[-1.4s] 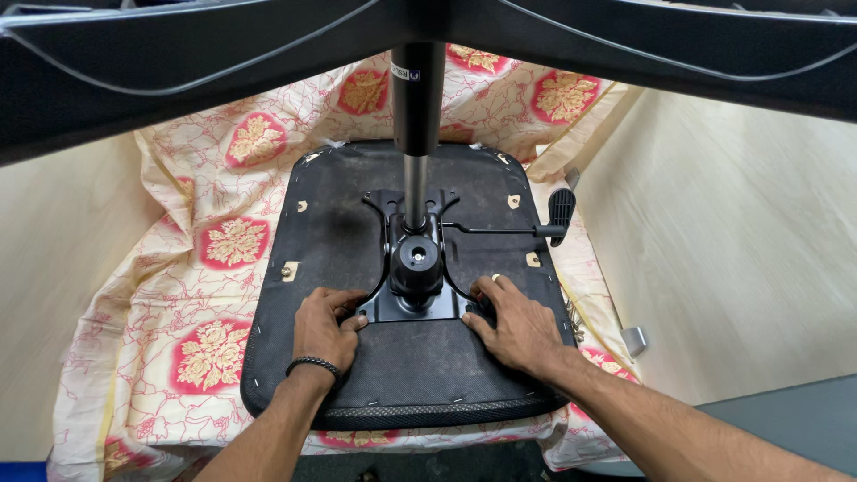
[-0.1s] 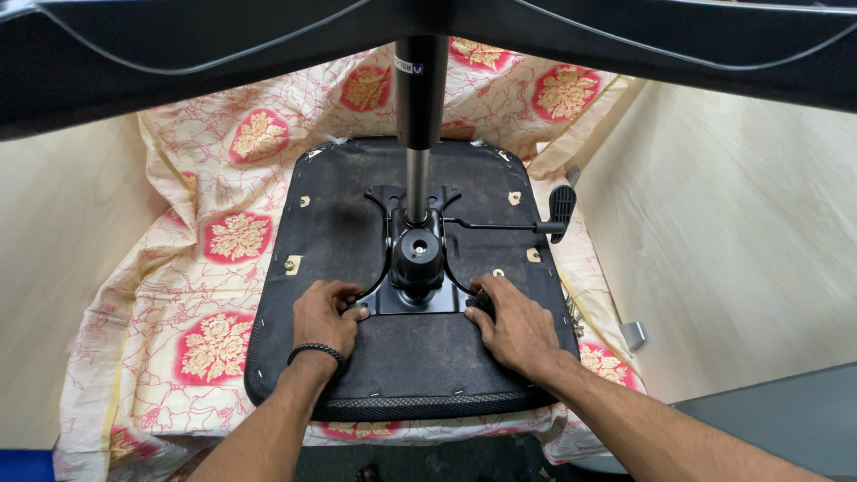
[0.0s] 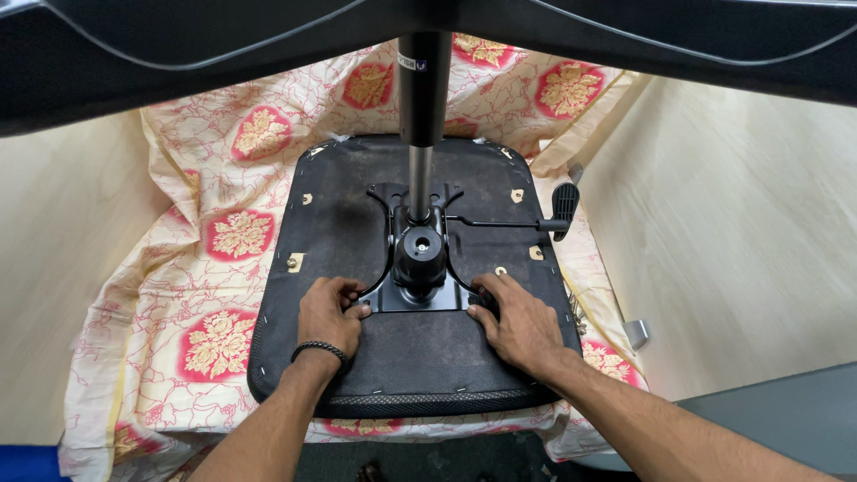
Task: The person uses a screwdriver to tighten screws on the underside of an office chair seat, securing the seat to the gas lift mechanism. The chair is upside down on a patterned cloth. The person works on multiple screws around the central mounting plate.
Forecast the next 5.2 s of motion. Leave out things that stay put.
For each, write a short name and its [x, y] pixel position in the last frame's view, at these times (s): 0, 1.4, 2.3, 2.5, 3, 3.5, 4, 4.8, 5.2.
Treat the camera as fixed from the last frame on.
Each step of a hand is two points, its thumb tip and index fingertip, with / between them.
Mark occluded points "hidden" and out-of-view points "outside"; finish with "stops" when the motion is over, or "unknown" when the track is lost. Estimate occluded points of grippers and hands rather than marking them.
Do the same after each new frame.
screwdriver with black and red handle: [487, 301] [520, 308] [516, 283] [516, 283] [510, 302] [495, 321] stops
small metal washer: [501, 270] [501, 270] [499, 280] [500, 281] [485, 298] [470, 316] [468, 311] [465, 303] [468, 304]
left hand: [365, 308]/[361, 287] [388, 299]/[375, 301] [470, 363]/[467, 301] [468, 364]/[465, 301] [468, 364]/[464, 302] [463, 319]/[462, 314] [457, 301]/[454, 301] [454, 315]/[461, 302] [456, 313]/[464, 300]
right hand: [471, 309]/[477, 287] [511, 317]/[528, 297] [512, 291]/[510, 272] [513, 294]/[511, 273] [500, 309]/[507, 298] [483, 326]/[487, 314] [488, 334]/[474, 304] [486, 331]/[477, 301] [488, 333]/[478, 296]

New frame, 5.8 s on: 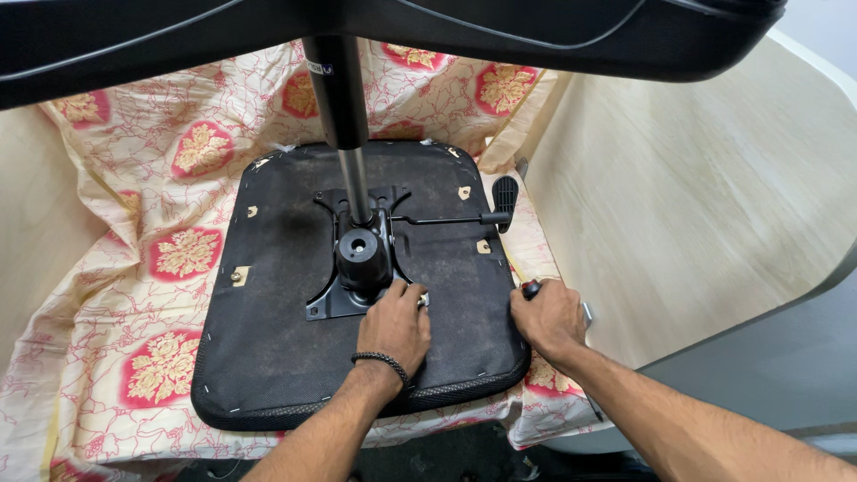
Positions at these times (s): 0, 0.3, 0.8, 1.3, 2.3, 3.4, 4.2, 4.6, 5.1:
screwdriver with black and red handle: [536, 293] [550, 300] [549, 307] [535, 277] [447, 281] [437, 283] [463, 293] [464, 293] [463, 300]
left hand: [423, 309]/[421, 296] [453, 311]/[456, 297] [489, 310]/[493, 301] [439, 310]/[425, 292] [414, 325]/[424, 303] [413, 325]/[422, 306] [416, 327]/[422, 303] [428, 312]/[425, 298] [416, 308]/[421, 297]
right hand: [515, 294]/[533, 300] [536, 308]/[543, 303] [538, 324]/[550, 326] [513, 273]/[521, 277] [431, 295]/[436, 291] [427, 298]/[434, 288] [424, 290]/[438, 301] [423, 288]/[439, 299] [422, 304]/[430, 309]

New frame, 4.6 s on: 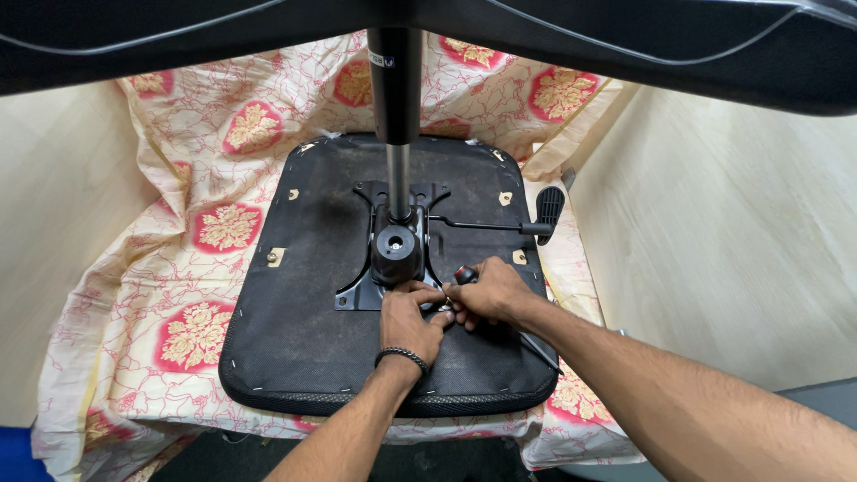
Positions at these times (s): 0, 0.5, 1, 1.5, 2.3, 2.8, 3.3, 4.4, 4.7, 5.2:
screwdriver with black and red handle: [487, 300] [486, 308] [498, 314] [501, 317] [495, 295] [494, 295] [491, 293] [500, 309] [510, 316] [514, 319]
left hand: [449, 315]/[447, 300] [437, 310]/[443, 299] [439, 312]/[440, 299] [446, 313]/[446, 300] [444, 299]/[445, 292] [445, 296]/[451, 290] [450, 300]/[454, 292] [446, 293]/[450, 293] [436, 287]/[438, 294] [434, 288]/[432, 302]
right hand: [447, 290]/[461, 303] [444, 307]/[451, 312] [454, 303]/[455, 311] [459, 311]/[462, 314] [463, 310]/[468, 315] [462, 308]/[466, 314] [463, 304]/[465, 309] [461, 306]/[459, 293] [468, 302]/[473, 291] [472, 306]/[475, 297]

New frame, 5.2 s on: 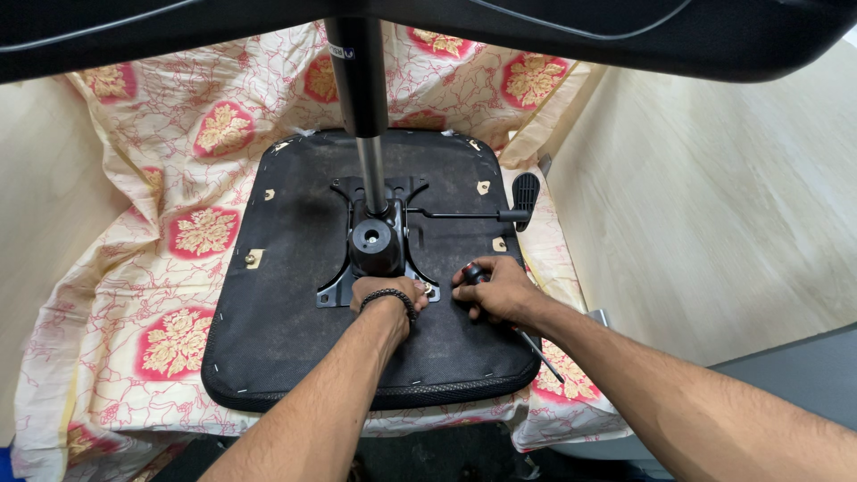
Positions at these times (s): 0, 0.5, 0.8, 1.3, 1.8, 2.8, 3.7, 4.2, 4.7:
screwdriver with black and red handle: [497, 305] [498, 304] [498, 304] [487, 285] [461, 237] [460, 239] [449, 246] [442, 238] [450, 239]
left hand: [416, 280]/[416, 293] [406, 278]/[413, 291] [423, 286]/[417, 298] [429, 290]/[424, 291] [426, 288]/[429, 285] [426, 289]/[430, 288] [433, 301]/[430, 285] [441, 282]/[437, 281] [437, 282]/[445, 281]
right hand: [455, 295]/[459, 286] [456, 293]/[458, 286] [456, 294]/[457, 286] [450, 269]/[451, 263] [451, 218]/[460, 198] [460, 221]/[458, 206] [429, 224]/[467, 215] [426, 222]/[442, 207] [437, 238]/[461, 226]

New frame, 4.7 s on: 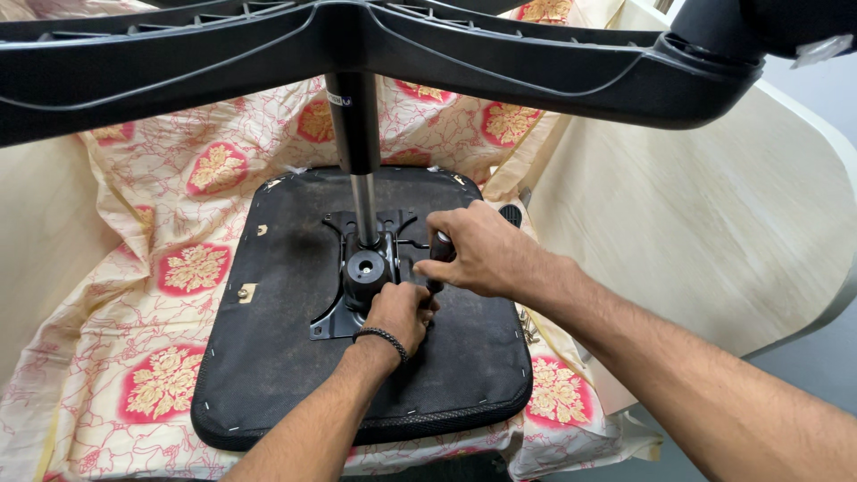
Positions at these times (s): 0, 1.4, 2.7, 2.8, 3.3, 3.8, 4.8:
left hand: [426, 309]/[433, 308] [444, 301]/[442, 299] [447, 294]/[443, 285] [443, 290]/[442, 283] [461, 289]/[447, 275] [439, 291]/[444, 268] [448, 284]/[434, 263]
right hand: [425, 267]/[448, 255] [431, 276]/[449, 251] [418, 273]/[468, 245] [434, 267]/[447, 236] [429, 259]/[485, 262] [443, 262]/[471, 251] [425, 259]/[477, 254]

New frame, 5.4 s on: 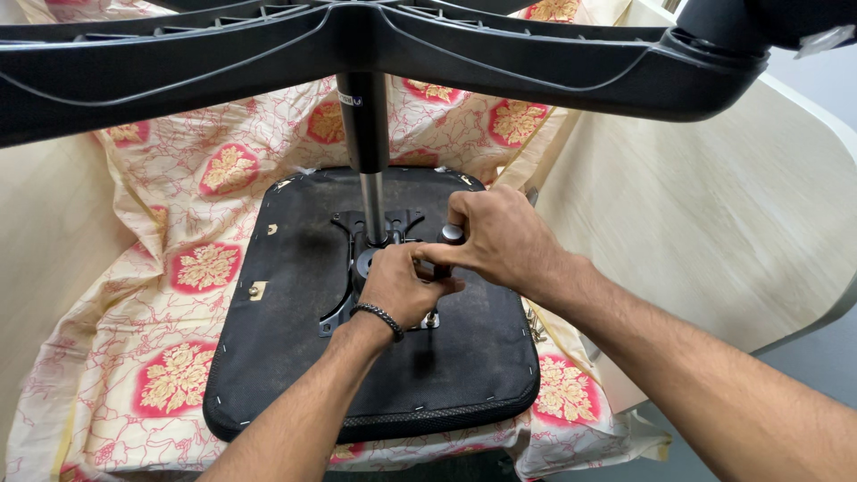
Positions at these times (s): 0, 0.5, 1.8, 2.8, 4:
left hand: [455, 288]/[450, 270] [439, 285]/[452, 261] [443, 275]/[451, 260] [456, 286]/[442, 264] [447, 286]/[448, 255]
right hand: [418, 251]/[467, 240] [438, 256]/[445, 233] [445, 250]/[444, 231] [437, 250]/[468, 238] [434, 248]/[446, 231]

